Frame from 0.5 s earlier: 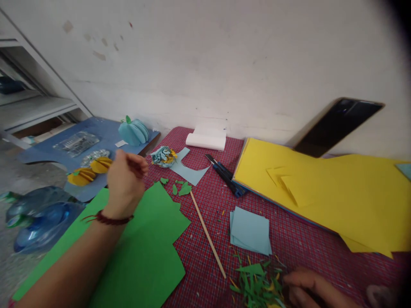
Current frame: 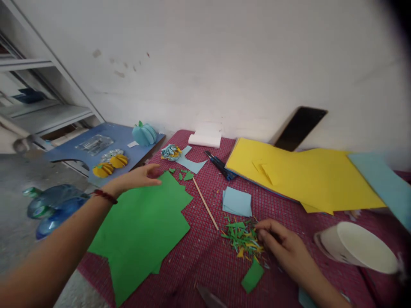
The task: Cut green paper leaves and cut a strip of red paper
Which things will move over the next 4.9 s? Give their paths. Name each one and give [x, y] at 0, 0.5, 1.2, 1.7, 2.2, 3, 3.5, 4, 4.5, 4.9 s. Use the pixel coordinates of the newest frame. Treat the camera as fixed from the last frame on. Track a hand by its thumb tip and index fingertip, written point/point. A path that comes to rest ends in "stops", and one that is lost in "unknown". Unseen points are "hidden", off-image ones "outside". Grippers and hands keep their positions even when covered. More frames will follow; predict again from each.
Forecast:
black-handled scissors: [211, 298] [211, 298] [211, 298] [211, 298] [211, 298] [211, 298] [211, 298] outside outside outside
large green paper sheet: [145, 229] [145, 231] [151, 239] [110, 219] [111, 233] [132, 228] [130, 227] [131, 237] stops
left hand: [163, 175]/[163, 159] [162, 193]/[163, 170] [157, 187]/[157, 189] [109, 167]/[109, 173] [155, 193]/[147, 191] [171, 180]/[165, 186] [172, 182]/[163, 188] [160, 181]/[149, 190] [193, 213]/[189, 212] [262, 291]/[243, 282]
right hand: [259, 231]/[255, 234] [260, 232]/[253, 232] [259, 231]/[257, 229] [260, 232]/[260, 229] [260, 232]/[258, 230] [259, 232]/[255, 231] [257, 239]/[252, 234] outside outside outside

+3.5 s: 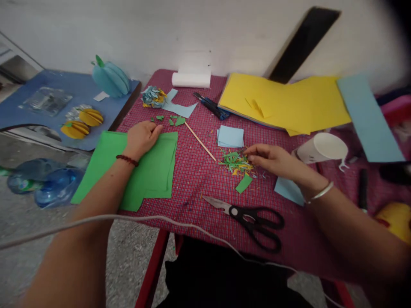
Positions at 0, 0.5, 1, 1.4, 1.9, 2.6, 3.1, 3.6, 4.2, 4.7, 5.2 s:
black-handled scissors: [243, 216] [241, 214] [272, 219] [343, 238] [357, 245] [351, 239] stops
large green paper sheet: [132, 171] [138, 182] stops
small green paper strip: [244, 183] [244, 183] [244, 183] [244, 183] [270, 195] [259, 174] [248, 171] [252, 171] [250, 173] [255, 174] [256, 177]
left hand: [163, 128]/[154, 137] [149, 126]/[140, 138] [192, 148]/[187, 149] [251, 190]/[238, 188] [255, 200]/[257, 204] [256, 176]/[254, 174] [248, 162]/[245, 170] [250, 166]/[245, 171] [255, 176]/[246, 177] [256, 179]/[253, 174] [254, 181]/[250, 176]
right hand: [249, 159]/[244, 158] [259, 235]/[247, 217] [298, 247]/[288, 226] [369, 275]/[363, 252] [368, 267]/[351, 248] [261, 175]/[266, 180] [257, 173]/[263, 177] [256, 171]/[262, 174] [251, 175]/[257, 180] [259, 176]/[261, 174] [263, 181]/[263, 176]

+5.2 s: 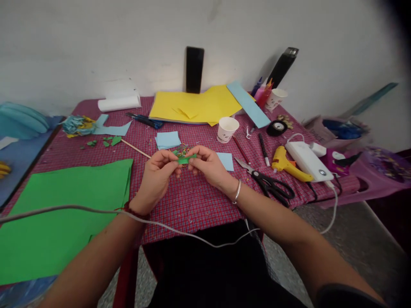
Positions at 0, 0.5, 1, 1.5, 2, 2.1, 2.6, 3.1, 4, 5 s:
small green paper strip: [184, 160] [183, 165] [181, 166] [179, 170] [185, 166] [187, 165] [184, 165] [174, 163] [182, 161] [179, 159]
left hand: [181, 163]/[176, 160] [179, 168]/[175, 169] [176, 162]/[172, 162] [175, 154]/[178, 184] [183, 164]/[177, 182] [182, 163]/[177, 181] [182, 162]/[182, 177] [176, 165]/[178, 169] [178, 161]/[176, 167] [183, 163]/[178, 167]
right hand: [188, 160]/[187, 157] [190, 165]/[190, 163] [190, 168]/[188, 167] [192, 170]/[187, 171] [190, 164]/[190, 164] [192, 159]/[192, 159] [183, 166]/[189, 171] [197, 146]/[195, 161] [187, 163]/[190, 169] [186, 164]/[189, 169]

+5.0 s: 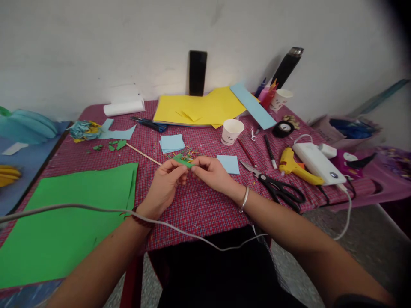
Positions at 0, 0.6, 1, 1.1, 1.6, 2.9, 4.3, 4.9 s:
black-handled scissors: [271, 183] [271, 183] [271, 183] [271, 183] [271, 183] [272, 187] [188, 162] [189, 163]
small green paper strip: [184, 163] [184, 163] [186, 164] [184, 163] [183, 163] [170, 161] [154, 152] [157, 154]
left hand: [188, 167]/[183, 171] [185, 165]/[180, 168] [181, 159]/[184, 165] [190, 166]/[187, 166] [189, 168]/[186, 169] [177, 163]/[168, 165] [158, 152]/[152, 154] [161, 154]/[155, 156]
right hand: [191, 168]/[194, 173] [192, 167]/[197, 172] [193, 167]/[198, 172] [193, 167]/[198, 172] [192, 167]/[198, 172] [286, 199]/[275, 184] [192, 174]/[184, 167] [191, 173]/[185, 168]

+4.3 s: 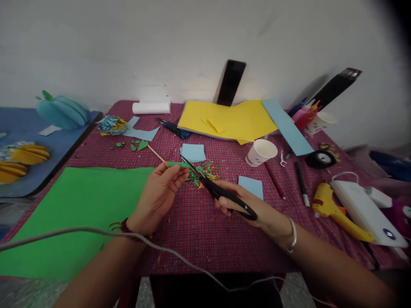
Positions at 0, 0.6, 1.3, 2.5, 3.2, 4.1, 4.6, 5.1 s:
black-handled scissors: [217, 189] [217, 189] [218, 190] [217, 191] [220, 194] [224, 198] [224, 199] [226, 201]
small green paper strip: [177, 165] [180, 167] [180, 168] [182, 167] [185, 170] [186, 172] [187, 173] [191, 178]
left hand: [181, 166]/[174, 166] [184, 168]/[177, 168] [186, 168]/[179, 169] [187, 169]/[180, 169] [188, 171]/[182, 171] [193, 176]/[186, 177] [192, 177]/[188, 179] [194, 181]/[189, 181]
right hand: [217, 202]/[205, 186] [216, 201]/[205, 187] [216, 202]/[206, 187] [217, 202]/[206, 189] [220, 205]/[209, 191] [223, 210]/[214, 197] [224, 212]/[214, 198] [226, 214]/[216, 200]

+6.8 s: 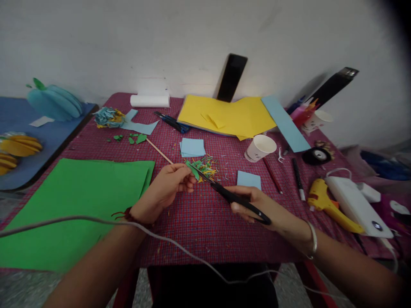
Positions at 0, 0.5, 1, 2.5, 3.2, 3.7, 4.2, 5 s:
black-handled scissors: [227, 193] [226, 194] [226, 195] [237, 198] [240, 197] [242, 216] [252, 222] [252, 222]
small green paper strip: [193, 169] [193, 169] [194, 170] [200, 181] [199, 181] [200, 181] [224, 183] [218, 184]
left hand: [194, 170]/[192, 177] [193, 171]/[193, 179] [194, 171]/[193, 179] [199, 184]/[200, 182] [199, 184]/[198, 182] [205, 181]/[199, 183] [233, 178]/[230, 171] [229, 183]/[224, 176]
right hand: [228, 205]/[216, 191] [227, 207]/[216, 193] [226, 208]/[216, 195] [245, 211]/[234, 210] [243, 209]/[230, 196] [258, 230]/[243, 213] [227, 189]/[226, 194] [221, 189]/[222, 194]

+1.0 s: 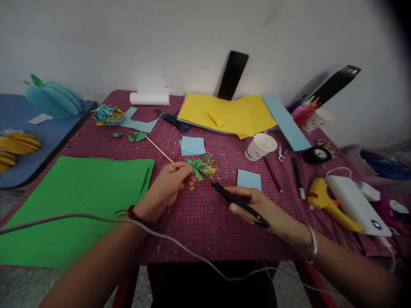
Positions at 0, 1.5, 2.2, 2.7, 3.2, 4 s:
black-handled scissors: [226, 193] [237, 197] [240, 195] [242, 214] [253, 220] [253, 220]
small green paper strip: [195, 169] [200, 179] [199, 179] [200, 179] [224, 182] [219, 182]
left hand: [194, 170]/[193, 177] [199, 182]/[200, 181] [199, 182]/[198, 180] [206, 179]/[200, 181] [234, 177]/[231, 170] [229, 181]/[225, 174]
right hand: [226, 206]/[216, 193] [245, 210]/[234, 208] [244, 208]/[230, 194] [258, 228]/[243, 211] [228, 187]/[226, 192] [221, 188]/[222, 193]

